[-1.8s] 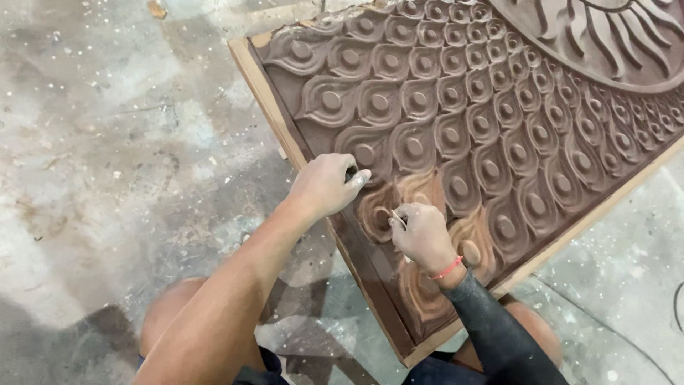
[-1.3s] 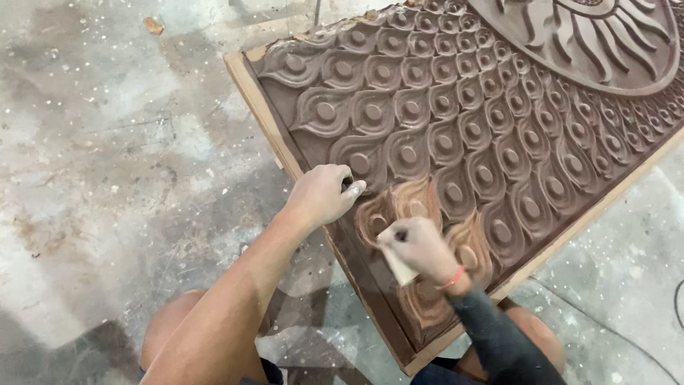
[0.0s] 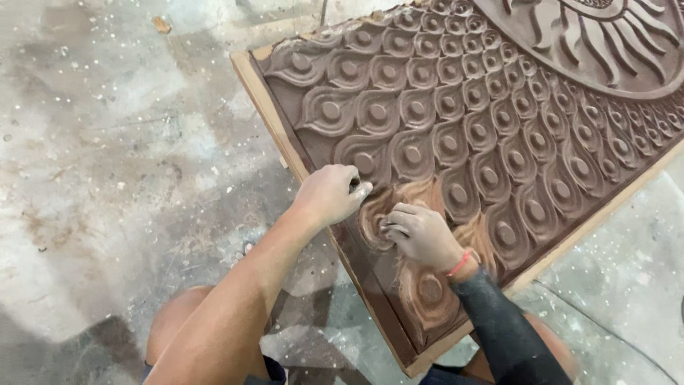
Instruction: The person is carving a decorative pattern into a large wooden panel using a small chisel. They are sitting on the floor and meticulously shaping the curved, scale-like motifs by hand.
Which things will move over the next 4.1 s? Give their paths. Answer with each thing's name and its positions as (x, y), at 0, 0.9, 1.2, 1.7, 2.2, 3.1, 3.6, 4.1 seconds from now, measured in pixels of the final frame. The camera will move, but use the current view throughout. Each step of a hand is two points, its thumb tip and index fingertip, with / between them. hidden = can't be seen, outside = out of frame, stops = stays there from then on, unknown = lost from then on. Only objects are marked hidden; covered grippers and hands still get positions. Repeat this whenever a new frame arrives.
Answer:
small folded piece of sandpaper: (385, 228) (388, 226) (392, 225) (398, 224) (404, 223) (389, 263) (387, 258) (393, 257)
left hand: (372, 186)/(352, 187) (367, 184)/(348, 185) (373, 178)/(355, 177) (375, 182)/(355, 181) (365, 181)/(348, 182) (358, 174)/(341, 178) (350, 173)/(332, 178) (346, 168)/(328, 172)
right hand: (391, 233)/(392, 226) (382, 225)/(389, 224) (375, 226)/(379, 218) (371, 227)/(378, 223) (395, 219)/(399, 218) (383, 229)/(387, 227) stops

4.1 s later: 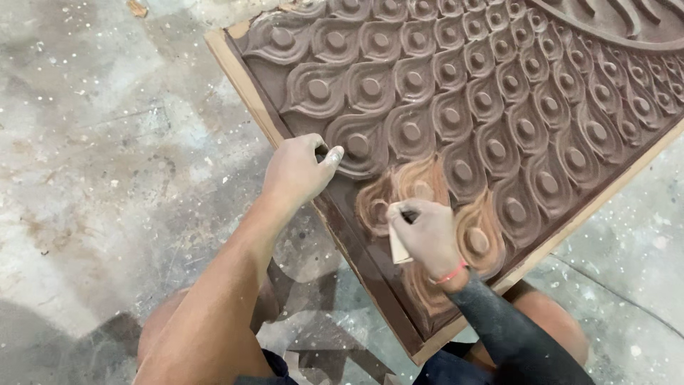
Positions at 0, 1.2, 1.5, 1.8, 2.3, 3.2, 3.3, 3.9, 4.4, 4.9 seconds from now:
small folded piece of sandpaper: (398, 244) (384, 199) (385, 208) (396, 195) (415, 174) (407, 202) (402, 182) (414, 217) (425, 209) (420, 231)
left hand: (341, 151)/(323, 156) (344, 166)/(327, 169) (343, 169)/(324, 173) (347, 170)/(328, 174) (343, 168)/(324, 172) (355, 172)/(338, 173) (355, 175)/(339, 176) (356, 177)/(338, 178) (354, 178)/(337, 178) (348, 166)/(330, 170)
right hand: (391, 212)/(394, 210) (390, 203)/(381, 200) (391, 209)/(382, 203) (388, 208)/(378, 203) (405, 179)/(405, 169) (396, 190)/(411, 185) (397, 172)/(411, 171) (398, 204)/(406, 200) (409, 198)/(419, 196) (414, 224)/(416, 216)

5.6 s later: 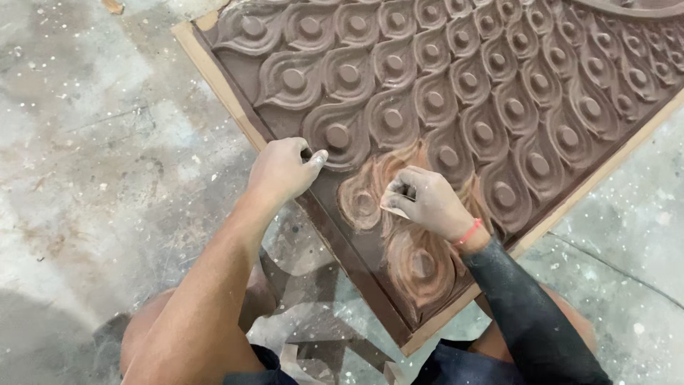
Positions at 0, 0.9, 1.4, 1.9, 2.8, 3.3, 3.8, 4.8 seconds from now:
small folded piece of sandpaper: (394, 210) (390, 217) (387, 233) (397, 228) (380, 172) (382, 161) (371, 176) (365, 182)
right hand: (389, 205)/(397, 196) (386, 231)/(394, 220) (385, 243)/(389, 233) (388, 239)/(393, 228) (382, 183)/(380, 165) (389, 167)/(381, 161) (379, 181)/(366, 178) (378, 177)/(370, 176)

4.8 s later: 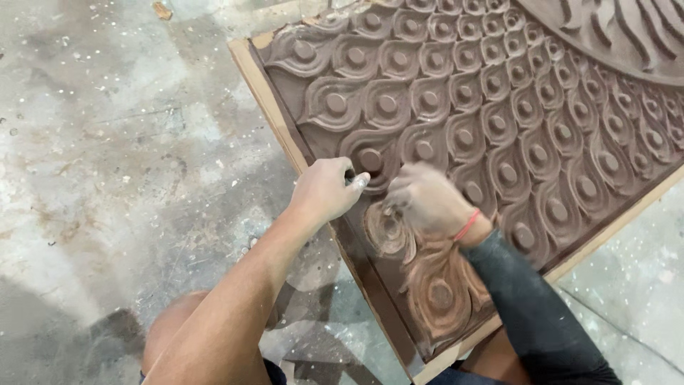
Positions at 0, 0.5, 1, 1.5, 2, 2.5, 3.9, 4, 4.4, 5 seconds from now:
small folded piece of sandpaper: (389, 207) (408, 177) (409, 206) (410, 191) (400, 227) (396, 230) (396, 240) (395, 225) (402, 250) (418, 202)
left hand: (367, 179)/(347, 181) (366, 181)/(347, 183) (369, 180)/(350, 184) (343, 168)/(322, 180) (342, 170)/(321, 180) (349, 171)/(329, 180) (348, 170)/(328, 179) (348, 172)/(328, 181) (351, 174)/(330, 184) (348, 167)/(330, 175)
right hand: (403, 203)/(394, 202) (407, 191)/(404, 187) (402, 198)/(407, 194) (407, 194)/(412, 193) (402, 226)/(409, 224) (394, 237)/(393, 228) (383, 212)/(386, 210) (385, 207)/(390, 204) (381, 215)/(384, 213) (411, 214)/(421, 202)

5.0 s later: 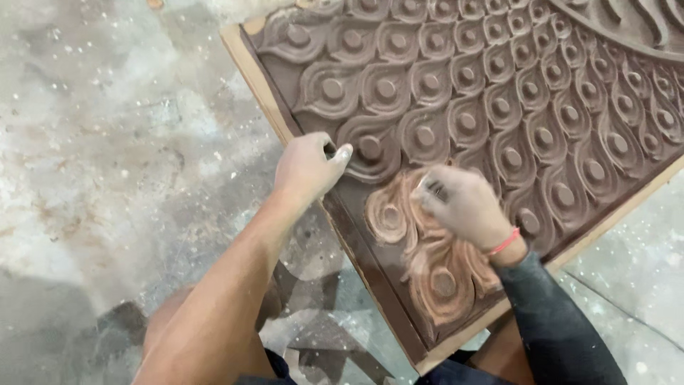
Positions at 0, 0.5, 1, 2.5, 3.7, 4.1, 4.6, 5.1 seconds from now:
small folded piece of sandpaper: (421, 187) (395, 223) (393, 213) (384, 204) (425, 196) (428, 241) (421, 251) (432, 256)
left hand: (349, 151)/(331, 159) (361, 148)/(341, 156) (367, 153)/(346, 162) (330, 132)/(310, 144) (342, 127)/(316, 139) (348, 130)/(327, 144) (354, 136)/(333, 144) (357, 134)/(336, 145)
right hand: (415, 199)/(424, 187) (389, 210)/(397, 204) (392, 207)/(401, 198) (382, 200)/(392, 196) (422, 197)/(430, 192) (401, 211)/(415, 207) (403, 224)/(413, 224) (409, 222)/(416, 217)

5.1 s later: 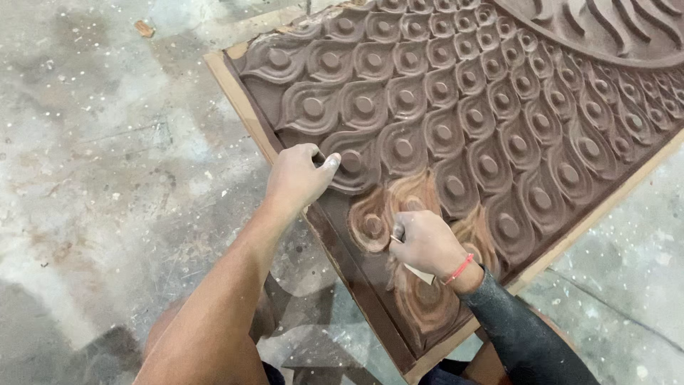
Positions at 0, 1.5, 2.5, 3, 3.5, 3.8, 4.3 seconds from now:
small folded piece of sandpaper: (417, 271) (373, 197) (336, 191) (324, 196) (327, 198) (339, 191) (339, 187)
left hand: (337, 157)/(319, 168) (326, 157)/(310, 167) (306, 141)/(287, 137) (316, 150)/(302, 159) stops
right hand: (393, 238)/(399, 233) (381, 196)/(375, 193) (338, 194)/(338, 188) (327, 200)/(321, 194) (332, 196)/(328, 192) (338, 196)/(342, 190) (348, 197)/(340, 188)

